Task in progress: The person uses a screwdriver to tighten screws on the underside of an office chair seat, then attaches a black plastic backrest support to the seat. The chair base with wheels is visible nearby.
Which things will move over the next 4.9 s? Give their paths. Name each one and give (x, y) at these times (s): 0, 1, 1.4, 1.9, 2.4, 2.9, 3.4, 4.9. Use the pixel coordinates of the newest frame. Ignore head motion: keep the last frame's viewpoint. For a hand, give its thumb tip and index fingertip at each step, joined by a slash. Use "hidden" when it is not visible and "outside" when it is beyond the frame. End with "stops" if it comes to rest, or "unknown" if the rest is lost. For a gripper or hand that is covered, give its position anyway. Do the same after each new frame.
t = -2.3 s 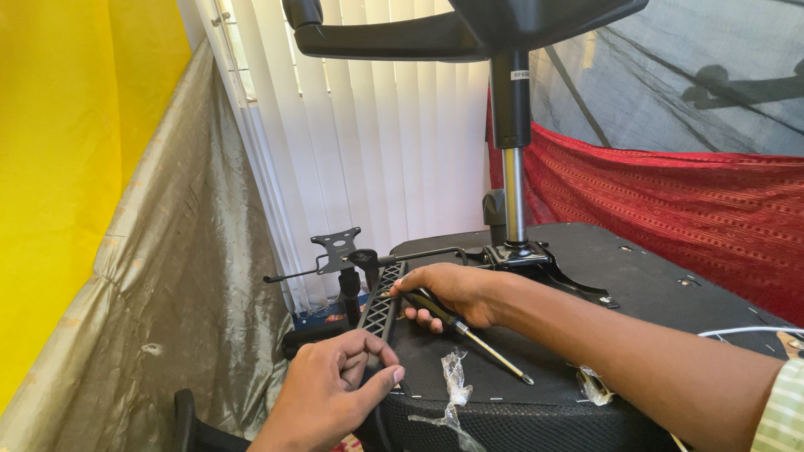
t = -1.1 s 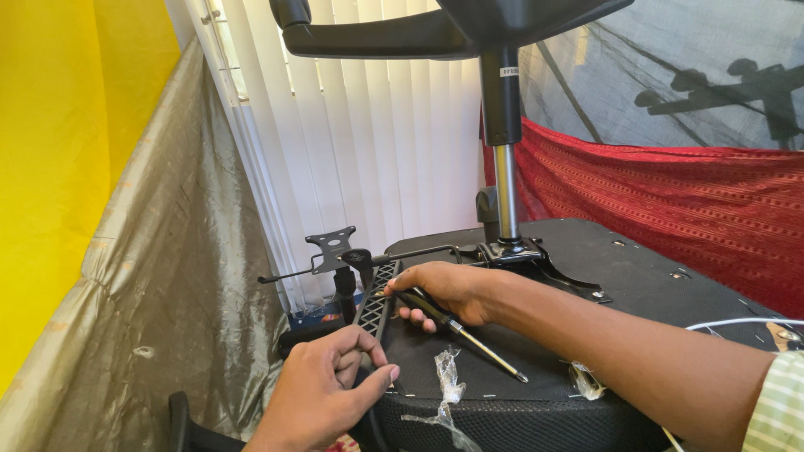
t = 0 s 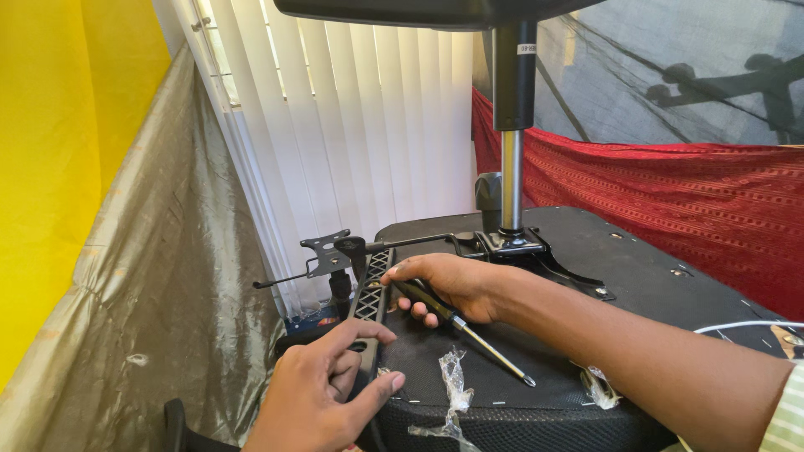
left hand: (389, 379)/(382, 354) (384, 380)/(385, 359) (389, 376)/(386, 353) (400, 366)/(379, 361) (388, 375)/(379, 361) (388, 373)/(375, 357) (395, 369)/(379, 359) (391, 375)/(378, 352)

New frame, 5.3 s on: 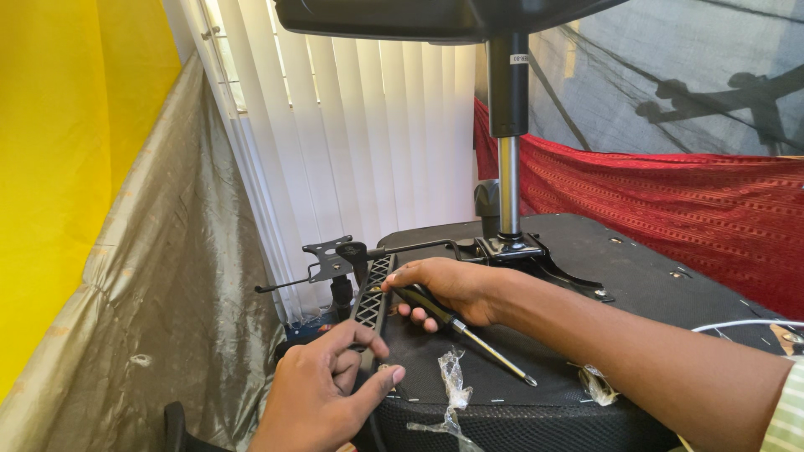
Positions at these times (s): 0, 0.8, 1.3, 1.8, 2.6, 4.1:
black-handled screwdriver: (459, 325) (458, 326) (460, 328) (460, 328) (457, 326) (400, 329)
small silver screw: (384, 369) (384, 367) (384, 369) (385, 371) (384, 369) (393, 384)
left hand: (390, 374)/(377, 355) (391, 376)/(376, 361) (396, 377)/(378, 363) (399, 378)/(380, 366) (389, 374)/(381, 366) (346, 343)/(363, 335)
right hand: (394, 277)/(385, 293) (395, 277)/(386, 293) (395, 278)/(386, 294) (396, 278)/(387, 295) (394, 277)/(385, 293) (390, 382)/(396, 357)

